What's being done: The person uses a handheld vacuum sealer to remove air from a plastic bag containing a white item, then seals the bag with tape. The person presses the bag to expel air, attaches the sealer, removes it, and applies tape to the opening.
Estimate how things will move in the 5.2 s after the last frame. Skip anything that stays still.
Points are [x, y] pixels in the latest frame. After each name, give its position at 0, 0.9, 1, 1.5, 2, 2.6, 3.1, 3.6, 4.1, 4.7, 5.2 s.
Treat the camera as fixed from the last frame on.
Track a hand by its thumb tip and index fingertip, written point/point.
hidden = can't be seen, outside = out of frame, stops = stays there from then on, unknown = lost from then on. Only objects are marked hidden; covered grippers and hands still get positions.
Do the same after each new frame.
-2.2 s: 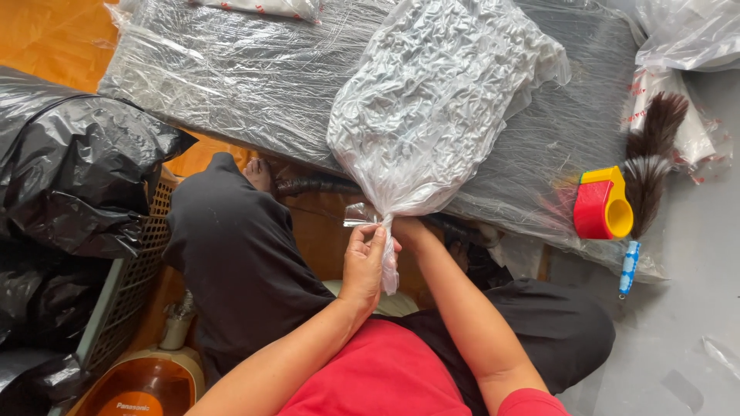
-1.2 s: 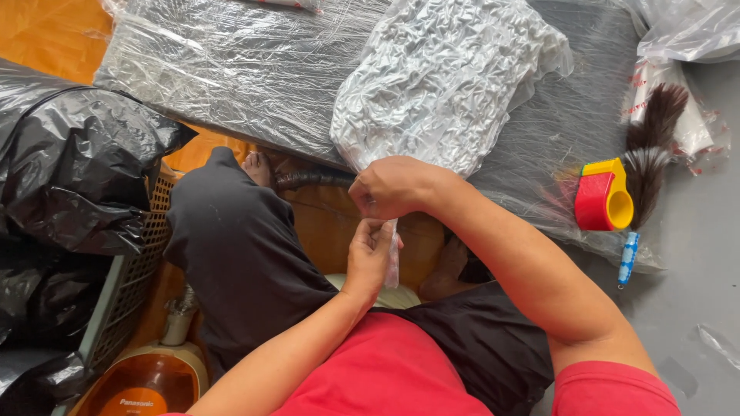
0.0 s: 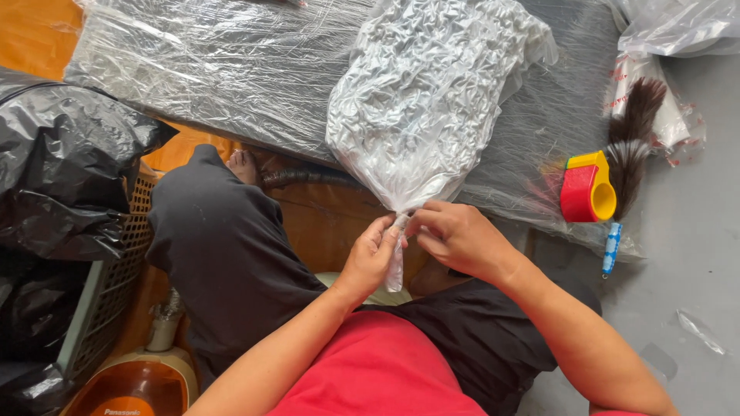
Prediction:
clear plastic bag with white item: [425, 98] [432, 115] [432, 114] [436, 103] [461, 79] [451, 89] stops
strip of clear tape: [406, 218] [424, 246] [425, 249] [424, 236] [443, 219] stops
left hand: [393, 230]/[399, 217] [412, 229]/[420, 230] [419, 228]/[421, 233] [418, 217]/[413, 226] [450, 205]/[444, 211] [444, 209]/[443, 219] [445, 211]/[442, 215] [438, 212]/[435, 215] [439, 211]/[436, 215] [436, 212]/[431, 216] [442, 209]/[436, 217]
right hand: [416, 232]/[415, 233] [434, 249]/[427, 244] [432, 249]/[425, 244] [458, 240]/[455, 228] [444, 227]/[447, 211] [454, 224]/[446, 223] [460, 226]/[452, 221] [454, 224]/[451, 220] [465, 229]/[467, 221] [454, 227]/[450, 225] [455, 225]/[453, 228]

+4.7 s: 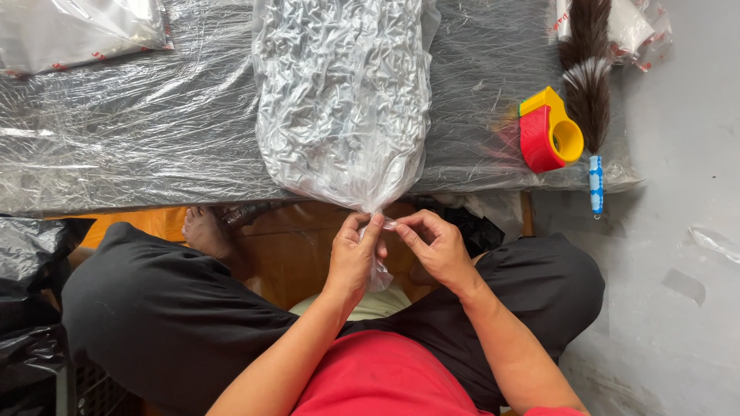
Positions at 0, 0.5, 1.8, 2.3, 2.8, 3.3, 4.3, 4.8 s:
right hand: [397, 227]/[395, 226] [397, 226]/[397, 229] [399, 232]/[397, 227] [398, 222]/[398, 220] [395, 220]/[390, 218] [376, 217]/[366, 220] [377, 214]/[376, 209] [387, 227]/[389, 219]

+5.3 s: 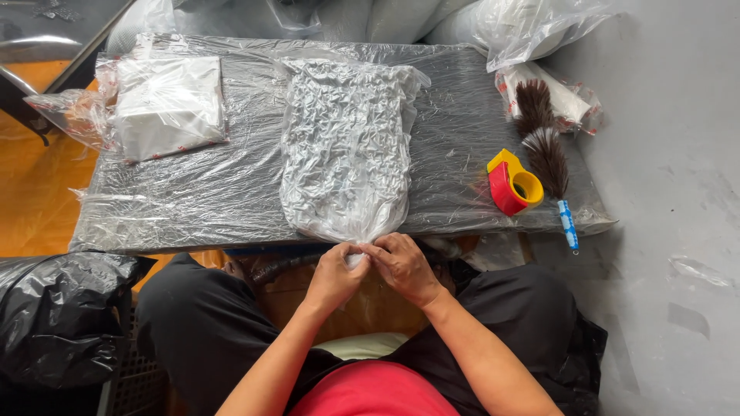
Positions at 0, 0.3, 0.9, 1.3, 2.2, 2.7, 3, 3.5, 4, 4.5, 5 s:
clear plastic bag with white item: [347, 150] [347, 151] [351, 148] [351, 141] [351, 158] [348, 154] [350, 151] [350, 152] [349, 149] [349, 143] [346, 130]
left hand: [369, 257]/[363, 253] [374, 259]/[368, 251] [361, 253]/[371, 215] [363, 219]/[375, 198] [363, 234]/[369, 215] [364, 220]/[363, 211] [365, 222]/[366, 191] [358, 214]/[367, 192] [361, 216]/[364, 202] [359, 217]/[359, 185] [363, 181]/[358, 172]
right hand: [371, 255]/[363, 247] [375, 251]/[365, 242] [375, 236]/[379, 227] [369, 237]/[375, 208] [379, 235]/[377, 211] [373, 230]/[377, 202] [375, 223]/[377, 203] [376, 219]/[375, 205] [366, 240]/[361, 190] [380, 225]/[376, 176] [375, 191]/[374, 162]

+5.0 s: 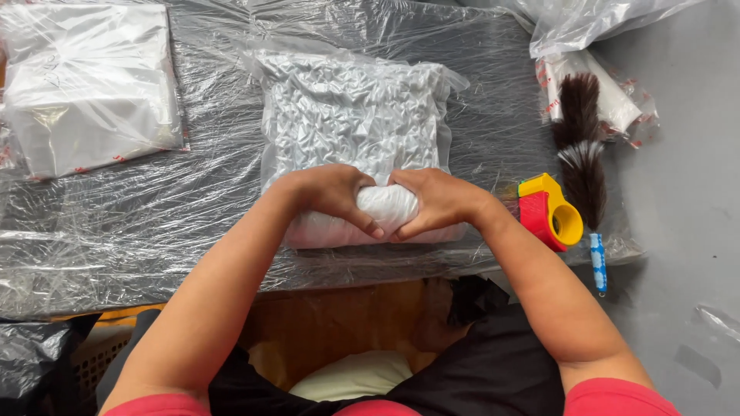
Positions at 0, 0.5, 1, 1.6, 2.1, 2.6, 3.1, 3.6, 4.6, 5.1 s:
clear plastic bag with white item: [358, 153] [363, 157] [374, 216] [370, 198] [376, 176] [381, 178] [393, 232] [390, 241] [386, 198] [382, 193]
left hand: [385, 240]/[371, 206] [359, 267]/[372, 191] [365, 310]/[381, 252] [375, 289]/[372, 236] [388, 229]/[378, 207] [384, 269]/[384, 178] [382, 306]/[385, 228] [385, 300]/[384, 225] [402, 186]/[376, 171] [416, 163]/[387, 129]
right hand: [396, 241]/[393, 192] [394, 247]/[395, 199] [416, 329]/[414, 262] [397, 298]/[408, 222] [406, 240]/[400, 185] [411, 240]/[402, 186] [419, 302]/[410, 231] [392, 310]/[414, 238] [397, 166]/[398, 160] [403, 152]/[402, 159]

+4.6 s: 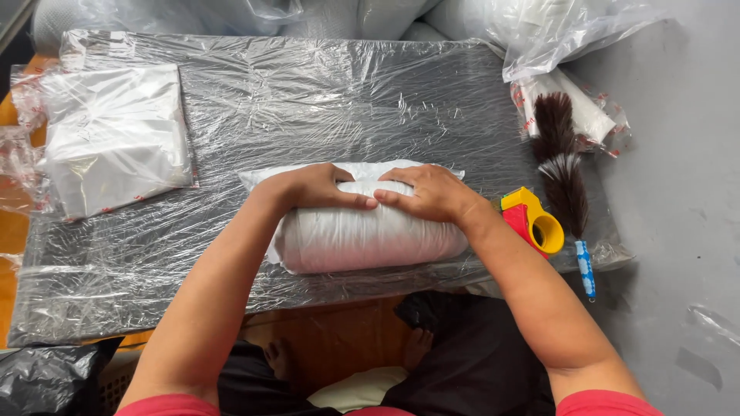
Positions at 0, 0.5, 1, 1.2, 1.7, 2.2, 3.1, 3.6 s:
clear plastic bag with white item: [368, 220] [365, 216] [361, 193] [363, 188] [361, 192] [357, 230] [371, 266] [370, 275]
left hand: [376, 209]/[359, 197] [388, 188]/[366, 160] [386, 150]/[353, 142] [384, 140]/[353, 148] [382, 144]/[345, 158] [392, 251]/[351, 208] [366, 330]/[361, 248] [375, 328]/[363, 263]
right hand: [374, 192]/[378, 186] [380, 179]/[383, 184] [371, 138]/[369, 148] [363, 132]/[371, 145] [361, 134]/[372, 148] [379, 218]/[392, 198] [381, 310]/[405, 244] [401, 335]/[408, 234]

